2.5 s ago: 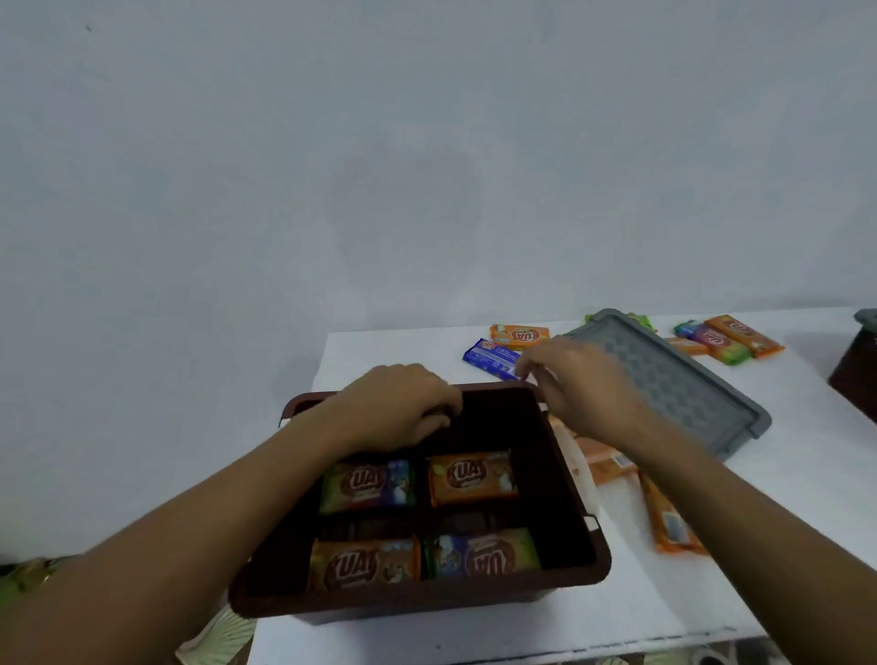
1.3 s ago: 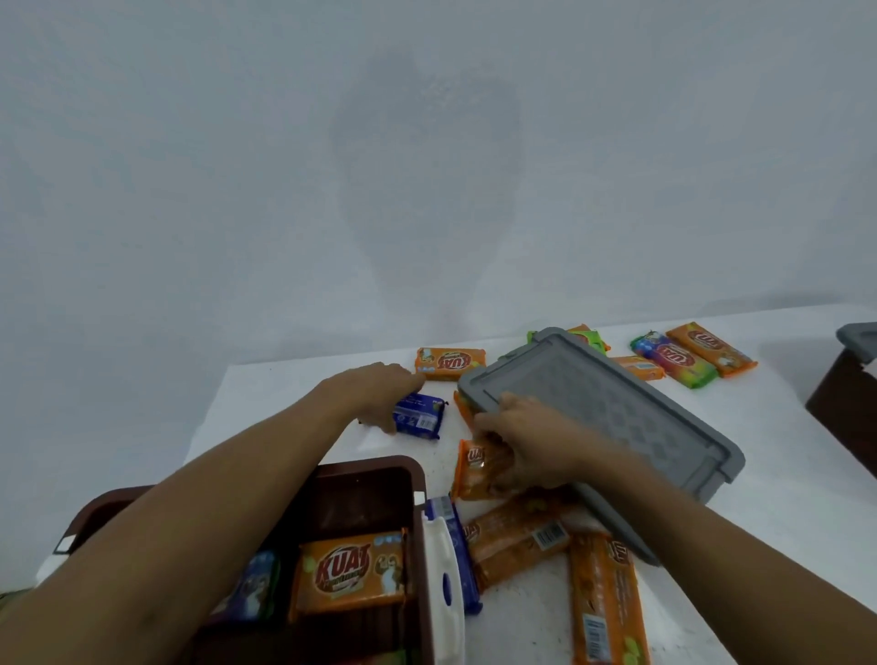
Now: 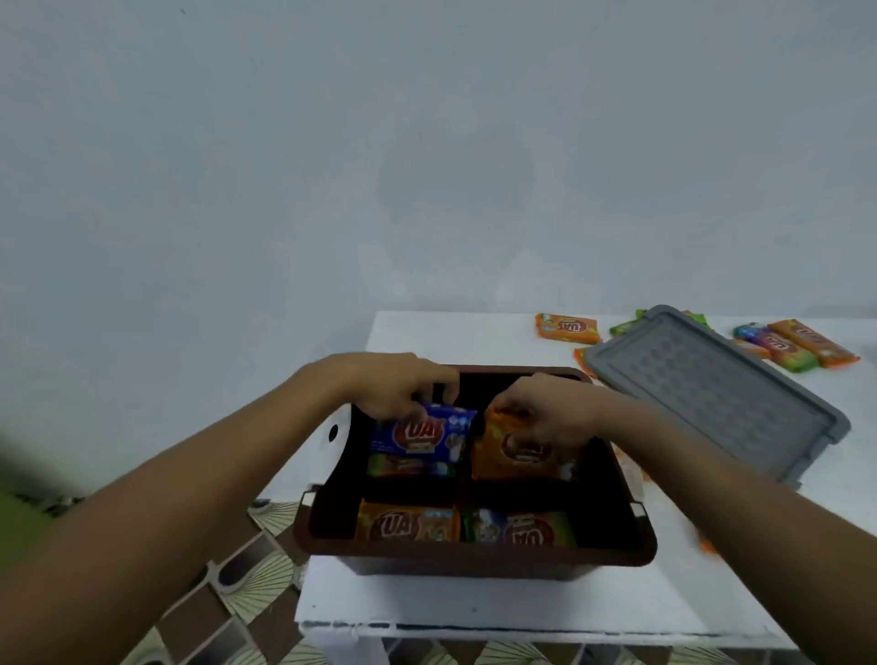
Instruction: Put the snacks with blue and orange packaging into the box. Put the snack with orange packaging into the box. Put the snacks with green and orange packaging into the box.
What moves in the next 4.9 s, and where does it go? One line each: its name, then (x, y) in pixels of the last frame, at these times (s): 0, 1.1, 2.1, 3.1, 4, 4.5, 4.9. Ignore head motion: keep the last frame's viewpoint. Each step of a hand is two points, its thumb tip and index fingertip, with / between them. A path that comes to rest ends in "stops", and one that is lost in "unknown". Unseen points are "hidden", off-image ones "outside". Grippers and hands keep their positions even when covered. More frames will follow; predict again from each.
blue snack packet: (422, 432) (426, 450) stops
orange snack packet: (645, 462) (645, 462) (648, 444) (505, 410) (414, 514) stops
orange snack packet: (707, 543) (707, 543) (707, 543) (656, 405) (510, 520) (533, 522) (533, 522)
orange snack packet: hidden hidden (695, 429) (695, 429) (695, 429) (676, 425) (698, 457)
left hand: (428, 416)/(448, 404) (512, 394)/(491, 385) (670, 465)/(652, 433) (516, 395)/(521, 396) (403, 491)/(419, 490) (611, 398)/(603, 386) (683, 449)/(677, 417)
right hand: (507, 446)/(491, 430) (563, 379)/(555, 381) (753, 484)/(746, 467) (655, 392)/(633, 378) (534, 497)/(517, 491) (714, 447)/(683, 413) (733, 472)/(709, 436)

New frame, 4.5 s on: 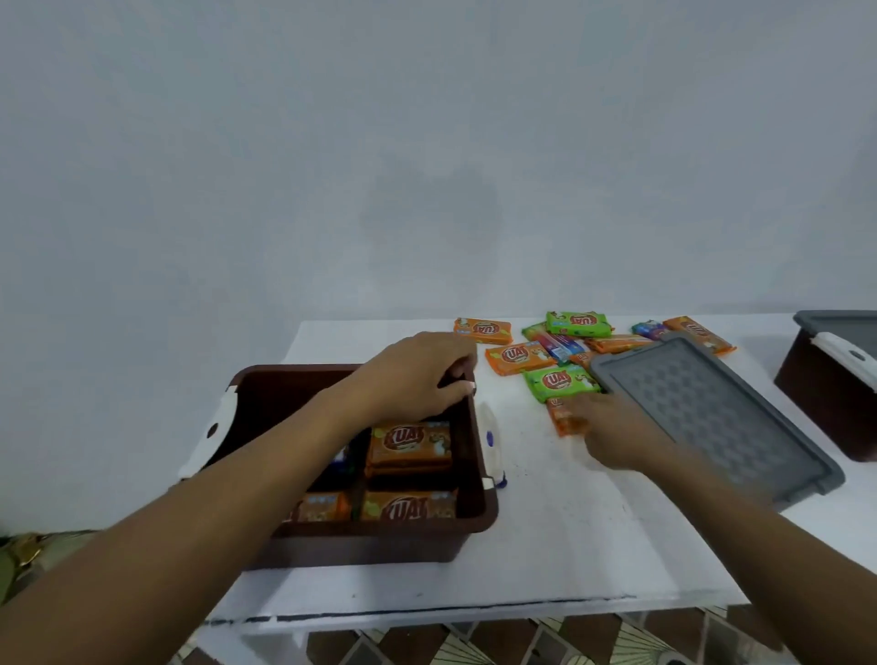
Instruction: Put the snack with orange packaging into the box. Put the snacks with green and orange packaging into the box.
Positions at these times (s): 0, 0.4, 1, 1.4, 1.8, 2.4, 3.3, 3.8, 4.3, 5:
orange snack packet: (569, 414) (588, 442) (614, 438) (657, 454) (638, 418) (426, 394) (401, 439) (410, 435) stops
green snack packet: (562, 381) (562, 381) (566, 384) (568, 404) (553, 349) (324, 417) (310, 440) (321, 440) stops
orange snack packet: (482, 330) (482, 330) (482, 330) (482, 330) (482, 330) (482, 330) (482, 330) (482, 330) (489, 331) (453, 358)
orange snack packet: (518, 358) (518, 358) (518, 358) (518, 358) (518, 358) (518, 358) (518, 358) (518, 358) (515, 365) (524, 376)
left hand: (473, 384)/(468, 373) (558, 432)/(557, 403) (556, 417)/(550, 382) (560, 425)/(563, 360) (594, 365)/(558, 346) (326, 433)/(330, 406) (324, 444)/(319, 418) (437, 335)/(432, 330) (474, 342)/(484, 320) (453, 342)/(485, 338)
right hand: (592, 429)/(570, 401) (608, 451)/(591, 421) (632, 440)/(629, 443) (667, 431)/(655, 429) (640, 393)/(628, 391) (406, 426)/(410, 359) (396, 437)/(399, 419) (522, 372)/(512, 357) (526, 372)/(520, 348) (523, 385)/(536, 352)

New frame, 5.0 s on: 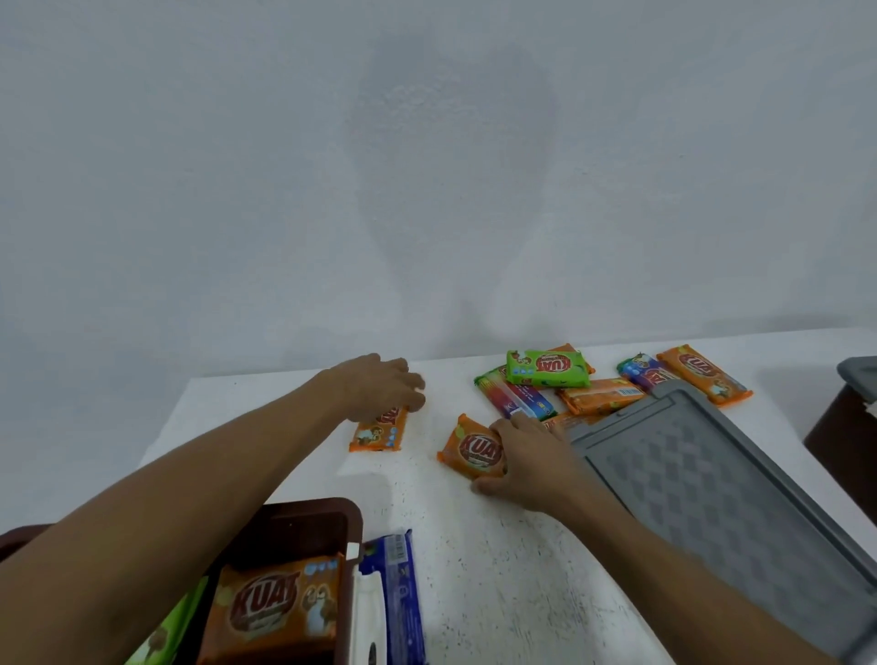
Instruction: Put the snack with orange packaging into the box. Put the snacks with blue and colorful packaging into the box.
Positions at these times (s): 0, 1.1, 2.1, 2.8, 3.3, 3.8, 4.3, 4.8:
orange snack packet: (381, 426) (162, 420) outside stops
orange snack packet: (474, 448) (306, 473) (265, 613) stops
blue snack packet: (396, 592) (396, 592) (396, 592) (396, 592) (373, 601) (452, 541) (486, 479) (389, 449)
rainbow snack packet: (514, 395) (514, 395) (514, 395) (514, 395) (514, 395) (508, 401) (500, 410) (509, 448)
left hand: (376, 412)/(421, 399) (159, 431)/(188, 368) outside (504, 549)/(493, 504) (506, 574)/(451, 518) (493, 554)/(482, 511) (467, 437)/(494, 455) (396, 394)/(412, 413)
right hand: (466, 479)/(488, 420) (240, 492)/(253, 454) (284, 615)/(257, 615) (606, 496)/(594, 504) (555, 484)/(538, 453) (508, 456)/(518, 410) (513, 444)/(512, 394) (523, 427)/(515, 446)

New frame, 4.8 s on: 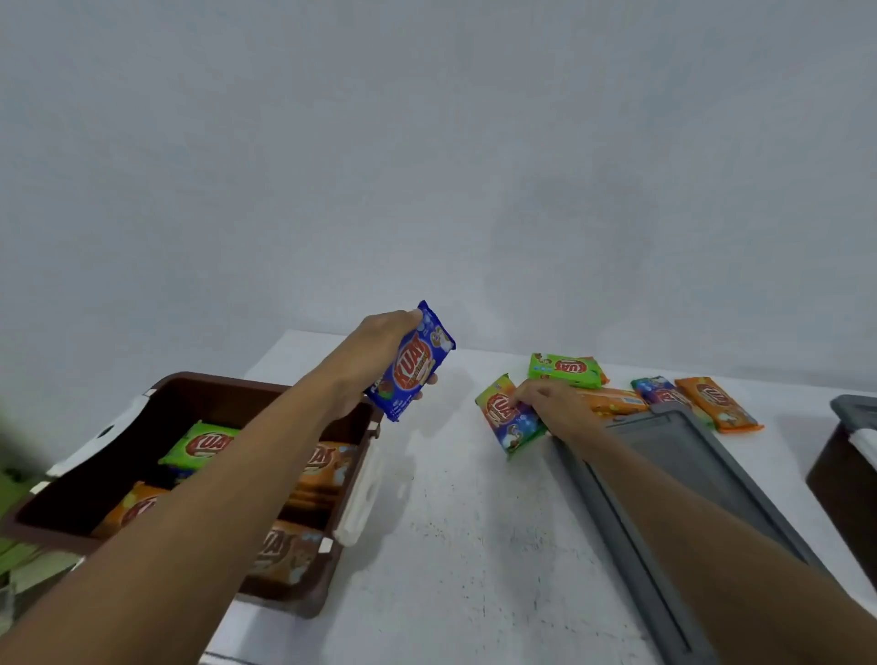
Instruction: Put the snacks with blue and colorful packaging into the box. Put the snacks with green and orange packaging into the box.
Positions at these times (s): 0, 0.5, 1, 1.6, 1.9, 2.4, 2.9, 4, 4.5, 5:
blue snack packet: (410, 361) (234, 405) (212, 439) (229, 445) (231, 446) (221, 442) stops
rainbow snack packet: (510, 414) (401, 373) (303, 463) (304, 454) (308, 455) (318, 453) stops
green snack packet: (566, 369) (566, 369) (566, 369) (566, 369) (566, 369) (566, 369) (566, 369) (479, 322) (305, 350) (217, 498)
orange snack packet: (614, 402) (614, 402) (614, 402) (614, 402) (614, 402) (614, 402) (602, 400) (563, 360) (393, 370) (283, 492)
left hand: (419, 319)/(430, 342) (263, 388)/(267, 387) (230, 434)/(268, 402) (226, 472)/(263, 419) (223, 473)/(257, 423) (352, 394)/(342, 395) (538, 380)/(537, 370) (482, 330)/(490, 311) (278, 341)/(305, 305) (179, 477)/(189, 475)
right hand: (522, 395)/(512, 408) (395, 363)/(377, 344) (304, 447)/(294, 432) (277, 479)/(296, 430) (285, 477)/(311, 438) (461, 412)/(455, 413) (606, 403)/(608, 377) (563, 341)/(557, 349) (377, 359)/(377, 345) (269, 472)/(268, 460)

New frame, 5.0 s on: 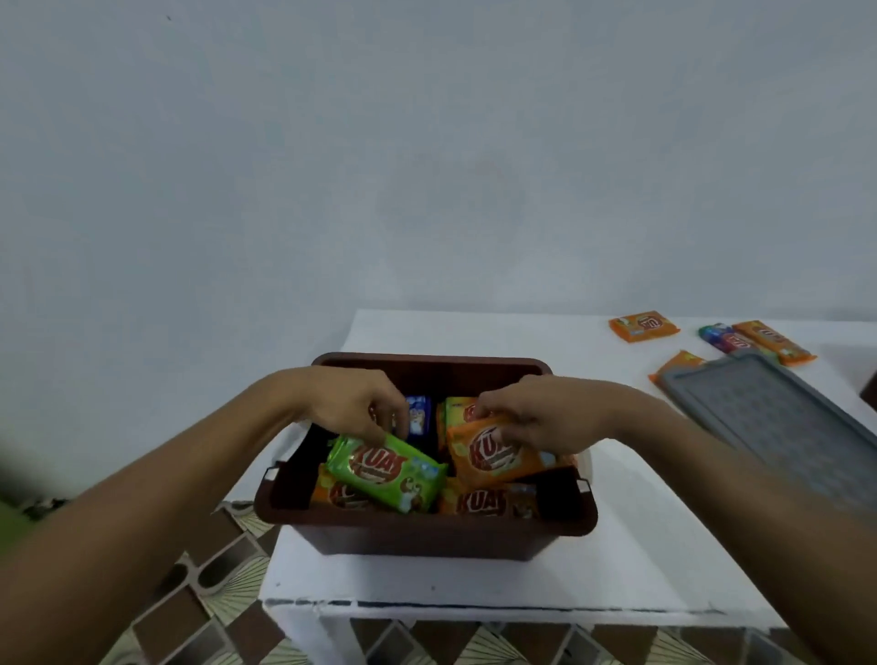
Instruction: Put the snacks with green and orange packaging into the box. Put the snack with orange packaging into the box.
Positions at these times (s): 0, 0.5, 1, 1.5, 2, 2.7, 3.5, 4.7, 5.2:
green snack packet: (385, 472) (360, 488) (360, 496) stops
orange snack packet: (499, 450) (479, 495) (489, 496) stops
orange snack packet: (643, 325) (643, 325) (643, 325) (643, 325) (643, 325) (642, 324) (611, 350) (418, 385) (405, 414)
orange snack packet: (677, 366) (677, 366) (677, 366) (677, 366) (677, 366) (677, 366) (689, 362) (527, 363) (479, 412)
grey plastic box lid: (781, 432) (781, 432) (781, 432) (807, 447) (758, 477) (753, 488) stops
left hand: (391, 449)/(401, 446) (367, 492)/(370, 467) (454, 412)/(452, 404) (625, 348)/(614, 344) (679, 356)/(669, 352) (681, 350)/(669, 330) (637, 367)/(615, 329) (415, 368)/(419, 352) (416, 416)/(397, 392)
right hand: (493, 432)/(476, 423) (494, 491)/(476, 468) (523, 401)/(509, 387) (693, 423)/(716, 388) (709, 463)/(686, 441) (737, 386)/(725, 365) (714, 354)/(711, 357) (552, 358)/(522, 345) (494, 401)/(480, 390)

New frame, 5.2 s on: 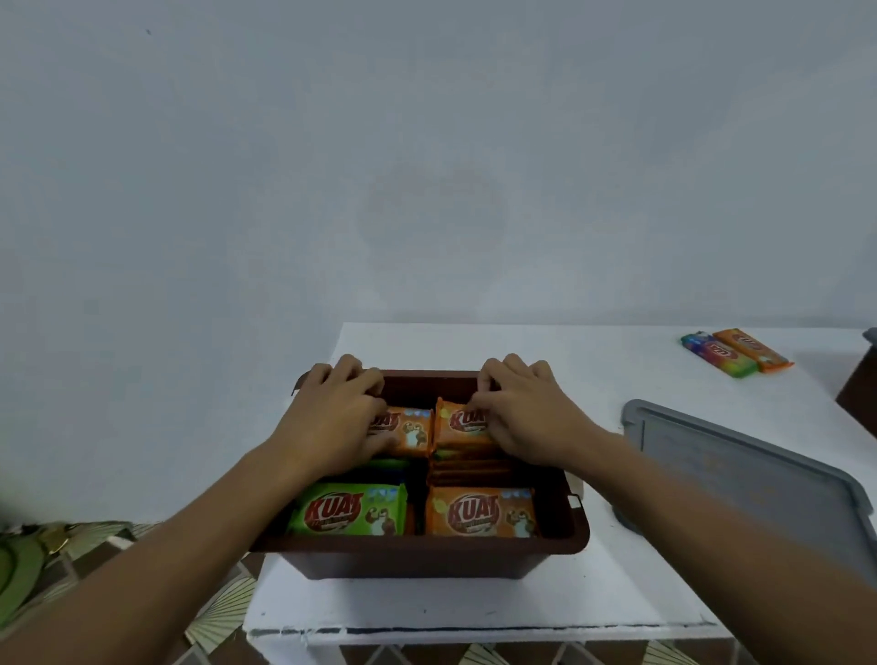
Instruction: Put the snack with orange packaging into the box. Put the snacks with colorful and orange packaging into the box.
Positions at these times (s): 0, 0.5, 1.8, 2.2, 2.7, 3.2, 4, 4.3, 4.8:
orange snack packet: (395, 431) (374, 428) (451, 402) stops
orange snack packet: (469, 426) (465, 424) (564, 399) stops
rainbow snack packet: (718, 354) (718, 354) (718, 354) (718, 354) (717, 352) (684, 364) (697, 341) (658, 326) (491, 392)
orange snack packet: (752, 348) (752, 348) (752, 348) (752, 348) (751, 351) (751, 370) (751, 375) (724, 364) (637, 380)
left hand: (405, 433)/(385, 408) (376, 450)/(387, 403) (585, 365)/(578, 348) (724, 377)/(715, 356) (752, 381)/(734, 355) (696, 379)/(680, 347) (719, 362)/(702, 330) (701, 328)/(673, 316) (519, 377)/(514, 379)
right hand: (484, 416)/(470, 404) (469, 446)/(465, 409) (684, 370)/(681, 365) (777, 392)/(768, 367) (773, 385)/(769, 361) (771, 389)/(779, 367) (756, 391)/(775, 363) (727, 372)/(735, 360) (644, 361)/(639, 365)

